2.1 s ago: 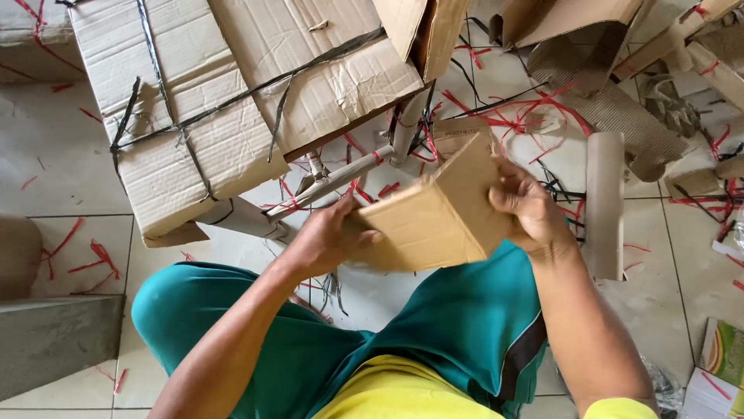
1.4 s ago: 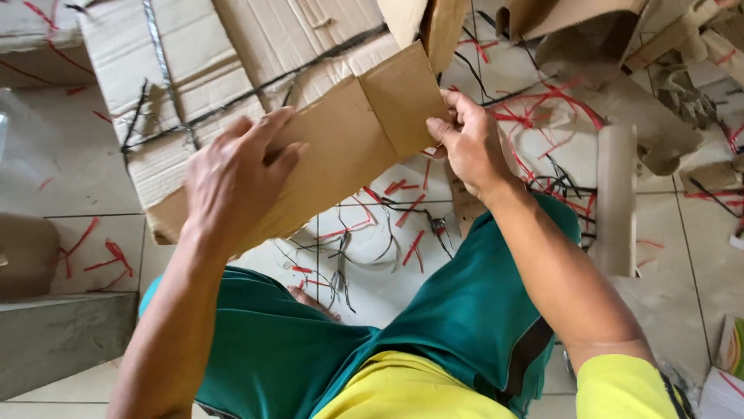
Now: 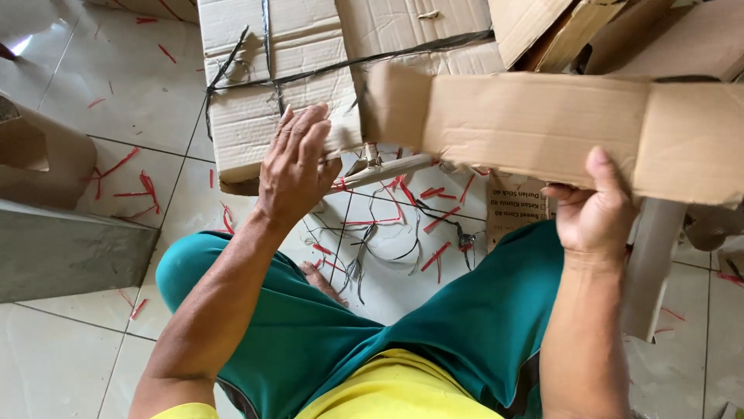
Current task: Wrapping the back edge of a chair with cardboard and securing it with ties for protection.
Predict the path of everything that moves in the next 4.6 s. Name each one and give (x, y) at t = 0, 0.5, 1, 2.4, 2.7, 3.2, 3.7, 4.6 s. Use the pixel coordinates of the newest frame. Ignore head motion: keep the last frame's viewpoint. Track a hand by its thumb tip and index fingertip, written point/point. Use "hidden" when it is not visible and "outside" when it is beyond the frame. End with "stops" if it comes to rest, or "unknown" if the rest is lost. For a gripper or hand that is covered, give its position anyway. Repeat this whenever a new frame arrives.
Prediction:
long brown cardboard strip: (549, 130) (503, 99) (472, 106) (421, 118) (425, 114) (428, 119) (432, 120) (440, 130)
left hand: (336, 146)/(327, 123) (336, 143)/(339, 145) (329, 142)/(332, 144) (332, 149)/(338, 146) (351, 188)/(359, 198) (345, 162)/(349, 168) (352, 167)/(361, 175) (350, 179)/(353, 179)
right hand: (602, 156)/(597, 139) (541, 117)/(535, 117) (428, 133)/(424, 137) (429, 146)/(418, 147) (403, 135)/(392, 144) (404, 136)/(397, 154) (412, 144)/(403, 158) (490, 138)/(484, 133)

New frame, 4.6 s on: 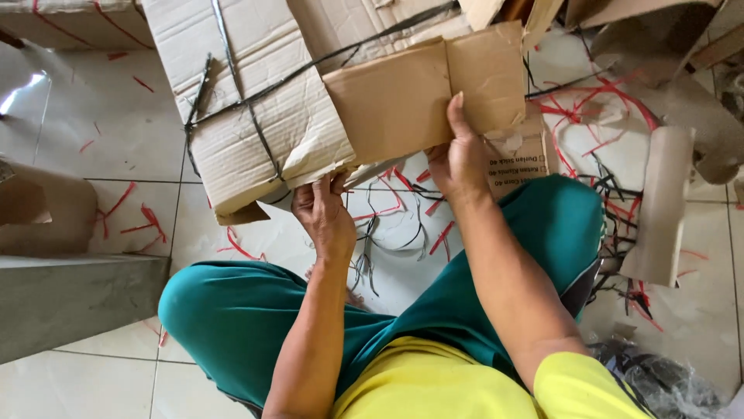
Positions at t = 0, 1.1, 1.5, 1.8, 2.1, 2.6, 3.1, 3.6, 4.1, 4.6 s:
long brown cardboard strip: (407, 102) (442, 118) (454, 97) (442, 90) (489, 90) (466, 126) (462, 163) (374, 157) (438, 148) (427, 159)
left hand: (324, 169)/(327, 168) (337, 174)/(345, 178) (346, 168)/(356, 171) (344, 165)/(355, 167) (343, 167)/(354, 170) (378, 181)/(386, 186) (397, 237)/(399, 233) (314, 221)/(321, 221) (349, 235)/(341, 283) (335, 218)/(321, 205)
right hand: (461, 102)/(455, 98) (499, 112)/(499, 115) (521, 89)/(507, 91) (450, 108)/(457, 100) (463, 119)/(469, 108) (559, 117)/(545, 118) (562, 145)/(549, 140) (465, 134)/(457, 129) (520, 133)/(511, 130) (505, 144)/(496, 143)

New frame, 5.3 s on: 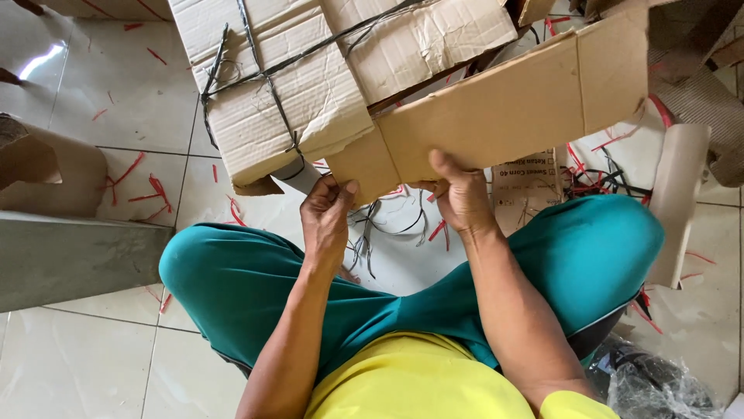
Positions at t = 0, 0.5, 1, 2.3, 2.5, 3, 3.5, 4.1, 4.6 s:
long brown cardboard strip: (486, 119) (534, 117) (509, 120) (441, 158) (440, 157) (420, 170) (367, 100) (381, 104) (458, 134)
left hand: (353, 183)/(352, 177) (309, 157)/(315, 156) (356, 166)/(353, 150) (340, 204)/(326, 182) (340, 208)/(342, 197) (318, 200)/(320, 201) (369, 162)/(325, 90) (417, 140)/(394, 43) (452, 195)/(445, 136)
right hand: (430, 145)/(437, 140) (504, 132)/(521, 127) (495, 152)/(495, 143) (515, 130)/(498, 128) (472, 148)/(477, 137) (526, 133)/(523, 121) (456, 101)/(440, 103) (475, 106)/(461, 107) (532, 128)/(543, 124)

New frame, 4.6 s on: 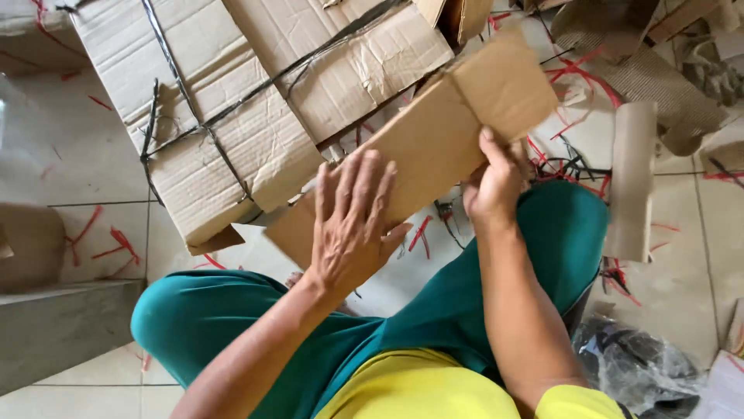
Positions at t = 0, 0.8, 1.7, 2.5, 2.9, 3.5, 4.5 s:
long brown cardboard strip: (413, 154) (385, 167) (417, 155) (401, 165) (434, 147) (453, 145) (461, 134)
left hand: (413, 221)/(395, 165) (361, 227)/(341, 206) (321, 225)/(296, 202) (308, 216)/(322, 211) (301, 164)/(288, 141) (308, 142)/(310, 137) (311, 148)/(314, 139)
right hand: (487, 134)/(498, 127) (449, 144)/(439, 147) (503, 131)/(503, 131) (382, 196)/(383, 183) (432, 164)/(437, 153) (453, 160)/(452, 155) (454, 163)/(456, 156)

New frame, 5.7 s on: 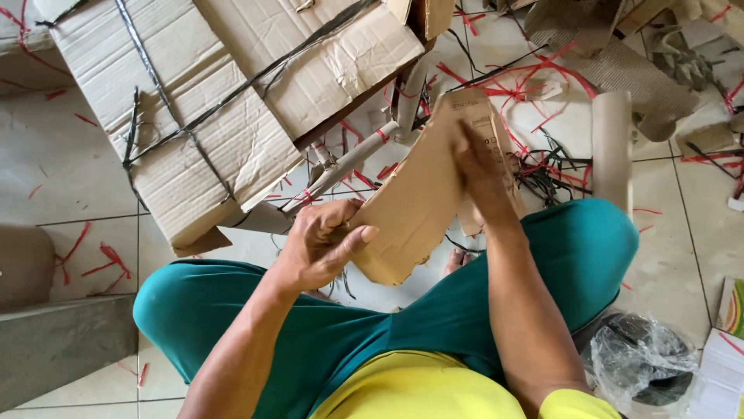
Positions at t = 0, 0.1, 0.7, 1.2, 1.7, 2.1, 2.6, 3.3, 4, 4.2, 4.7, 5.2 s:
long brown cardboard strip: (421, 196) (417, 205) (377, 149) (377, 126) (403, 112) (483, 92) (464, 103) (390, 110) (390, 115) (398, 105) (392, 113) (390, 113)
left hand: (373, 232)/(355, 245) (369, 236)/(350, 247) (266, 202)/(260, 200) (265, 175)/(280, 197) (283, 178)/(279, 164) (306, 143)/(294, 115) (303, 124)/(307, 120) (294, 109)/(294, 89) (313, 125)/(323, 100) (316, 127)/(319, 103) stops
right hand: (458, 141)/(460, 119) (449, 139)/(437, 120) (466, 99)/(469, 124) (478, 71)/(478, 71) (401, 144)/(404, 136) (484, 115)/(502, 99) (489, 102)/(483, 114) (368, 139)/(362, 128) (457, 99)/(438, 98) (502, 75)/(536, 73) (449, 138)/(461, 98) (460, 106)/(436, 129)

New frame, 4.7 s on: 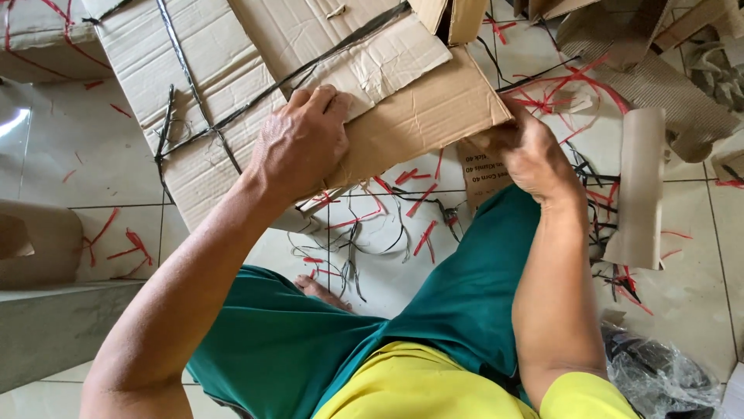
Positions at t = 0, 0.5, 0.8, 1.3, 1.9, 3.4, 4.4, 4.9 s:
long brown cardboard strip: (413, 119) (411, 118) (408, 116) (412, 111) (411, 111) hidden (348, 123) (356, 119)
left hand: (339, 130)/(339, 109) (336, 128)/(339, 111) (333, 122)/(335, 100) (374, 126)/(367, 73) (408, 120)/(395, 64) (382, 89)/(377, 59) (294, 180)/(260, 105) (314, 173)/(307, 103)
right hand: (470, 145)/(483, 106) (482, 113)/(457, 136) (484, 117)/(464, 137) (474, 108)/(456, 121) (476, 99)/(479, 71) (390, 59)/(368, 19) (388, 56)/(367, 30) (385, 111)/(376, 40)

